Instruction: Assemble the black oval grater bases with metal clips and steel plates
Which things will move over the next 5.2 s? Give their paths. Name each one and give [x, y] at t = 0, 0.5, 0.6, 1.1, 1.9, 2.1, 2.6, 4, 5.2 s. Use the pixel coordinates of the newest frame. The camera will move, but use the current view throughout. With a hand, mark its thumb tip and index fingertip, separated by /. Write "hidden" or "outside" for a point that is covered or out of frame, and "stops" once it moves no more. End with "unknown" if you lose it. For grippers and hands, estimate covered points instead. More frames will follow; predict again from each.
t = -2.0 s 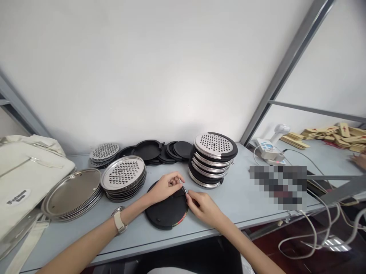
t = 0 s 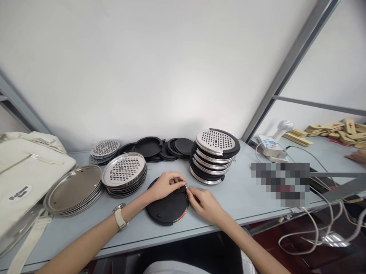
right hand: [188, 192]/[194, 201] [189, 192]/[191, 197] [189, 192]/[191, 197] [188, 192]/[191, 198] [187, 194]/[192, 202] [187, 195]/[191, 202] [187, 195]/[190, 202] [186, 196]/[196, 202] [191, 189]/[192, 190]

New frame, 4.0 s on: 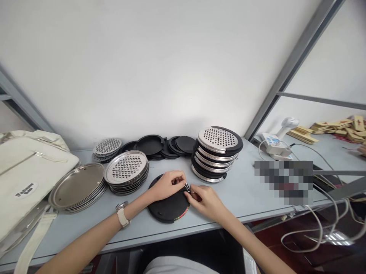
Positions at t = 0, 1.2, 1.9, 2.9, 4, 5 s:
right hand: [187, 194]/[198, 199] [192, 186]/[194, 188] [192, 188]/[190, 186] [192, 188]/[191, 191] [191, 189]/[191, 193] [189, 191]/[190, 194]

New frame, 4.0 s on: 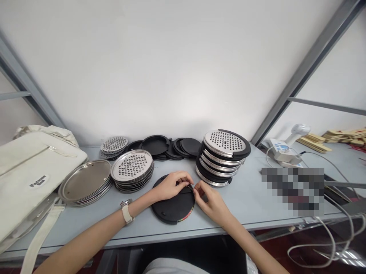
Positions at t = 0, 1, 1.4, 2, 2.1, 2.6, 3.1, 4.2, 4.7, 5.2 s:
right hand: [195, 191]/[196, 195] [194, 193]/[194, 196] [195, 191]/[194, 193] [195, 191]/[196, 197] [194, 191]/[197, 198] [194, 192]/[199, 201] stops

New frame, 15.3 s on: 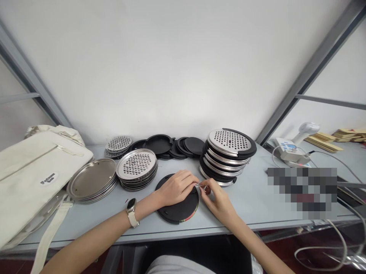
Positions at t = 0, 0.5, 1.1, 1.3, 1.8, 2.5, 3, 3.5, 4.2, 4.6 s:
left hand: [195, 184]/[199, 186] [193, 184]/[198, 185] [192, 183]/[194, 186] [191, 183]/[193, 186] [192, 183]/[195, 185] [194, 184]/[198, 186] [194, 187]/[199, 188] [192, 184]/[197, 186] [194, 195]/[186, 193] [195, 193]/[200, 186]
right hand: [202, 189]/[201, 189] [202, 189]/[199, 188] [202, 190]/[199, 188] [203, 191]/[199, 188] [201, 191]/[204, 196] stops

